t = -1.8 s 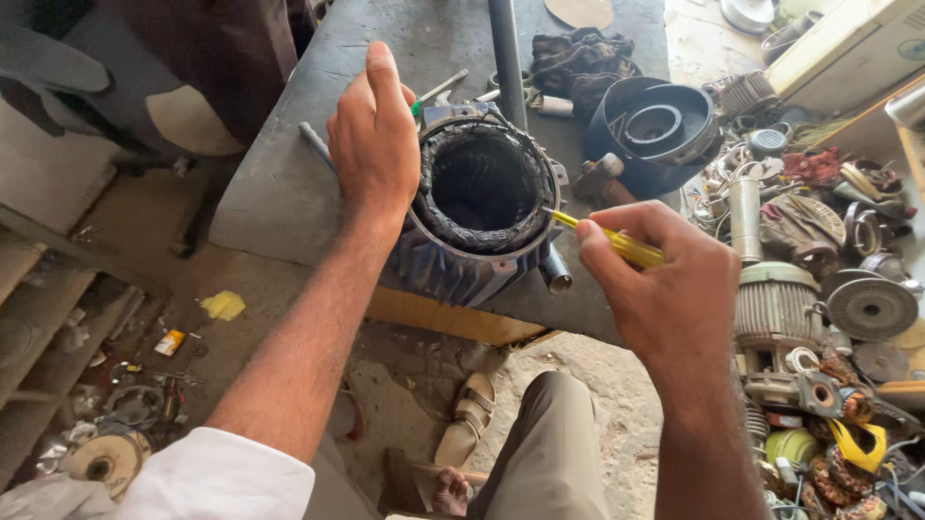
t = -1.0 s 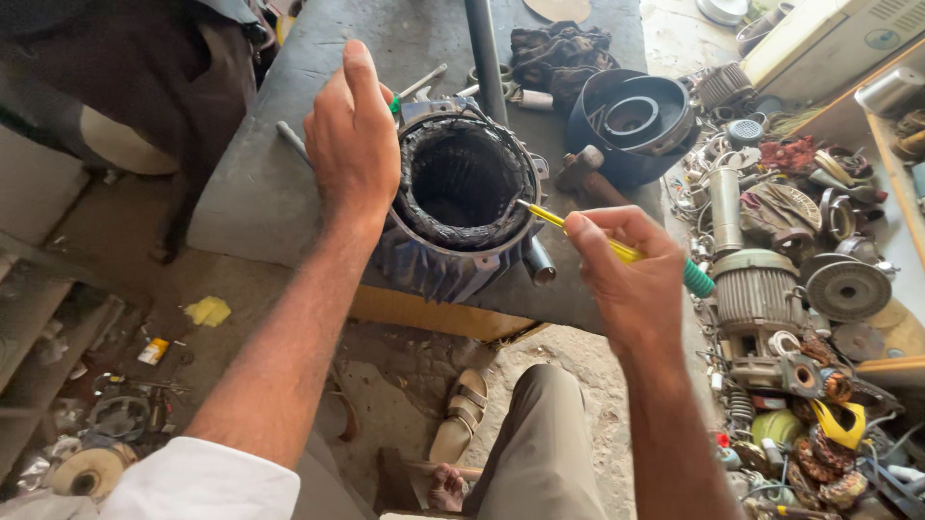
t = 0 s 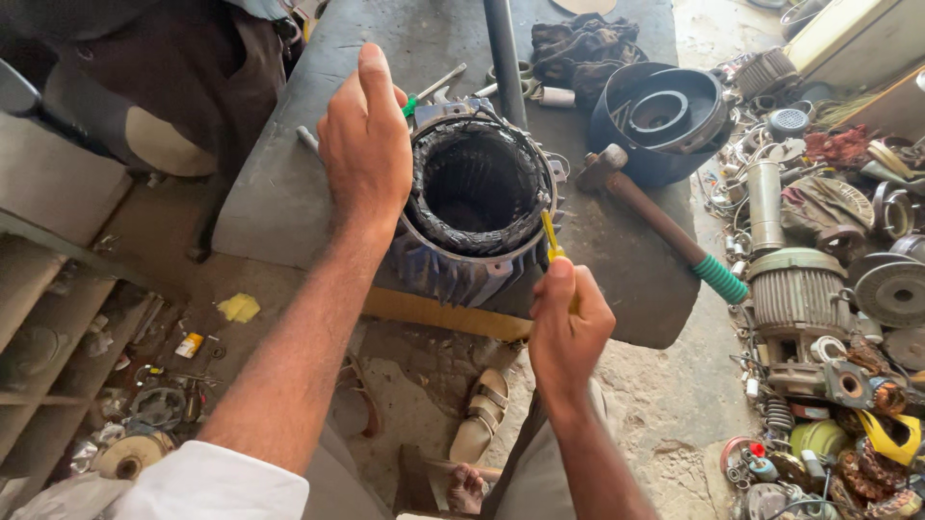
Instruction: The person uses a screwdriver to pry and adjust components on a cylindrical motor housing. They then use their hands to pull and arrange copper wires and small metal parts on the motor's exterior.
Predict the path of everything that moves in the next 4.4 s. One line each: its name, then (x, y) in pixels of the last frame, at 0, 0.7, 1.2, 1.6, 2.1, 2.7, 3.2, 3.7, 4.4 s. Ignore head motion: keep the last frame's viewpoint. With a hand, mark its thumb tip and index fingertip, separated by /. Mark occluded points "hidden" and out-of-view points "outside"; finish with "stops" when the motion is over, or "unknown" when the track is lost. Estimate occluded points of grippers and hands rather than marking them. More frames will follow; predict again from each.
yellow screwdriver: (555, 251) (537, 249) (582, 240) (586, 216) (585, 211) (555, 218) (562, 251) (571, 260) (552, 184)
right hand: (563, 260)/(539, 293) (565, 258)/(529, 303) (583, 247)/(570, 248) (595, 219)/(578, 229) (597, 210)/(582, 231) (566, 218)/(582, 271) (573, 223)/(571, 275) (584, 269)/(558, 298) (523, 172)/(537, 159)

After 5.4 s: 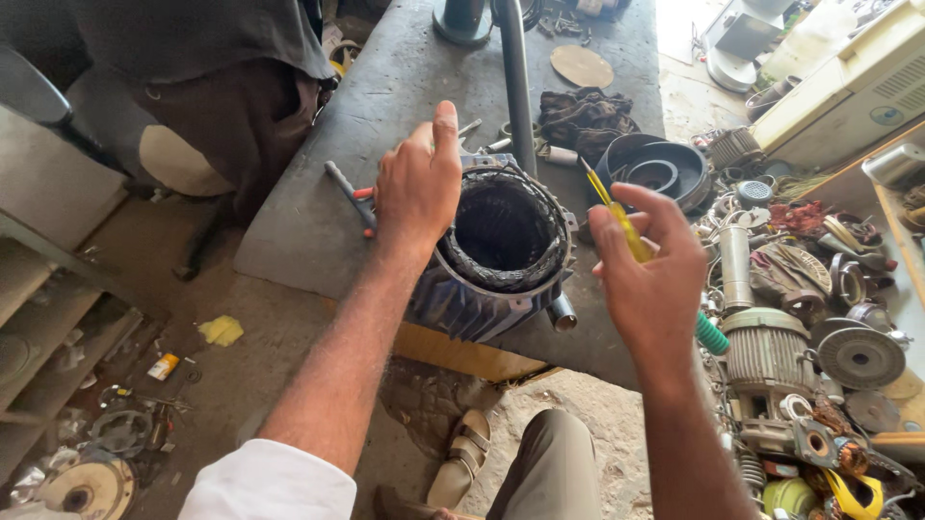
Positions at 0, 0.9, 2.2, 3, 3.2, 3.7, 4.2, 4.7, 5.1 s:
yellow screwdriver: (616, 212) (594, 322) (639, 274) (603, 214) (608, 359) (446, 427) (438, 427) stops
blue cylindrical motor housing: (493, 246) (491, 253) (530, 239) (521, 223) (531, 219) stops
left hand: (445, 107)/(447, 144) (418, 149)/(473, 179) (408, 161)/(476, 172) (460, 277)/(444, 233) (493, 316)/(462, 281) (501, 284)/(484, 283) (499, 277)/(492, 296) (485, 269)/(502, 296) (493, 271)/(502, 297)
right hand: (599, 214)/(614, 191) (571, 313)/(592, 299) (631, 269)/(661, 249) (634, 164)/(634, 140) (610, 357)/(606, 336) (441, 439)/(433, 432) (436, 438)/(425, 431) stops

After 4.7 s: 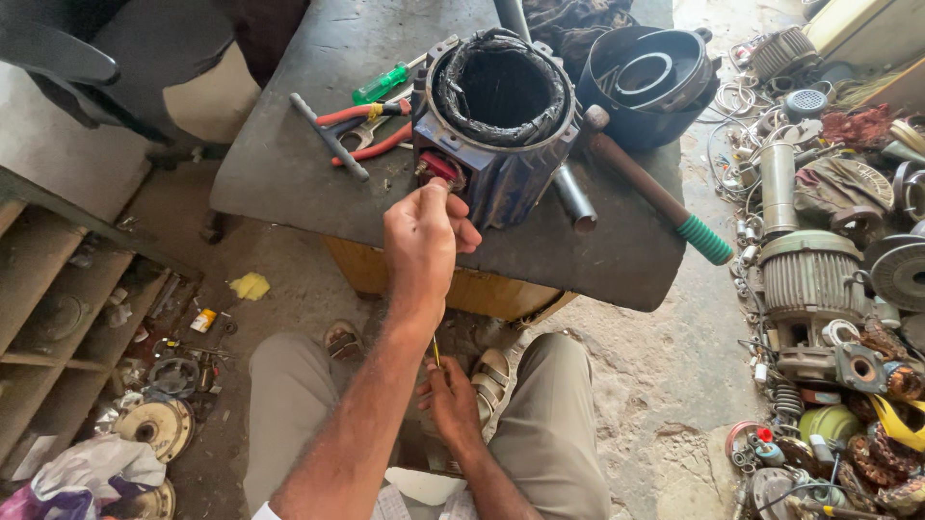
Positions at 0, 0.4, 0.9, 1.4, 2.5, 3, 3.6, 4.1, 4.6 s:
left hand: (438, 179)/(462, 208) (443, 179)/(460, 208) (447, 181)/(437, 191) (451, 176)/(436, 187) (445, 176)/(438, 192) (440, 180)/(436, 197) (441, 180)/(436, 194) (440, 177)/(446, 202) (437, 171)/(448, 205)

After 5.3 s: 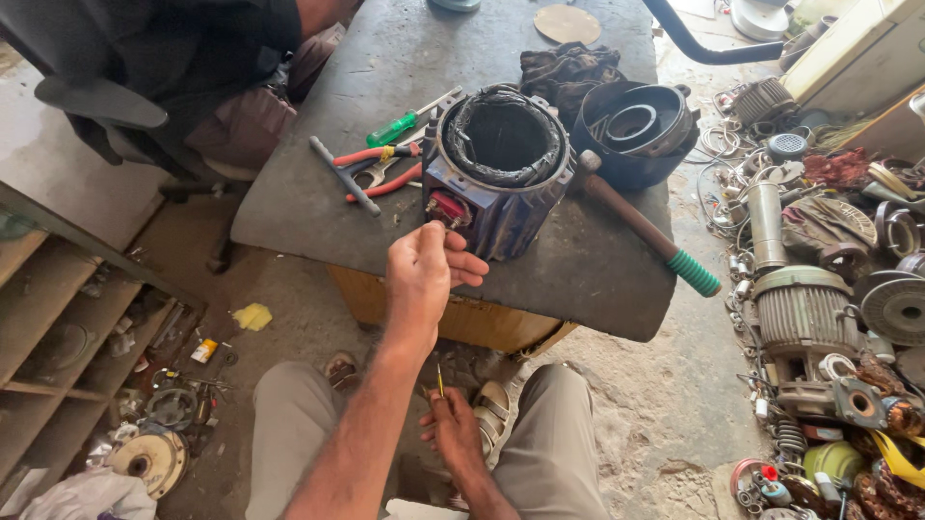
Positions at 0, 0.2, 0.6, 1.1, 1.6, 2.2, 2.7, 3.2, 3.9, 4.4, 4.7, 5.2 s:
small metal nuts: hidden (437, 239) (447, 264) hidden hidden hidden hidden (432, 278) hidden hidden hidden hidden
left hand: (434, 222)/(460, 242) (422, 233)/(452, 237) (445, 213)/(460, 229) (449, 217)/(454, 228) (451, 216)/(455, 229) (450, 216)/(452, 227) (446, 221)/(449, 232) (428, 250)/(446, 253) (455, 214)/(459, 230) stops

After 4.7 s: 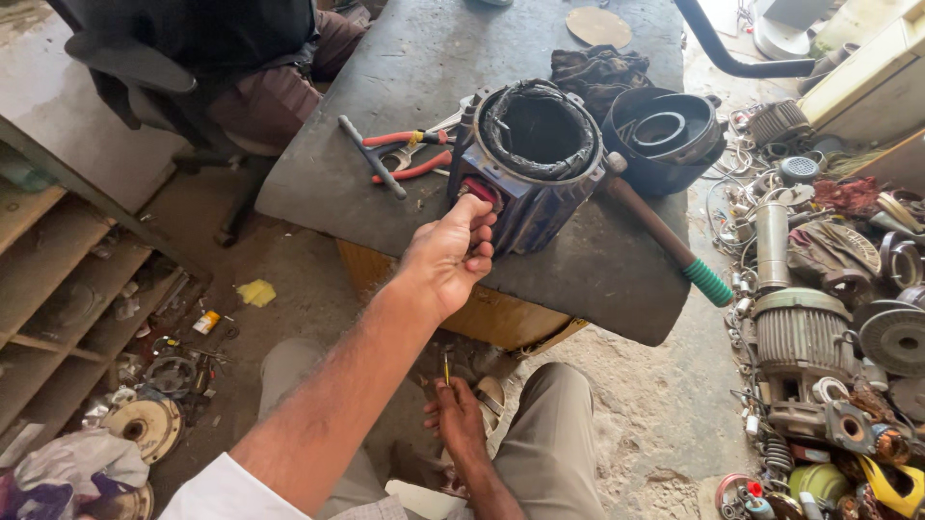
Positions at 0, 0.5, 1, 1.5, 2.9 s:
left hand: (487, 202)/(486, 218) (490, 204)/(492, 222) (483, 201)/(492, 216) (482, 203)/(492, 219) (491, 226)/(480, 205)

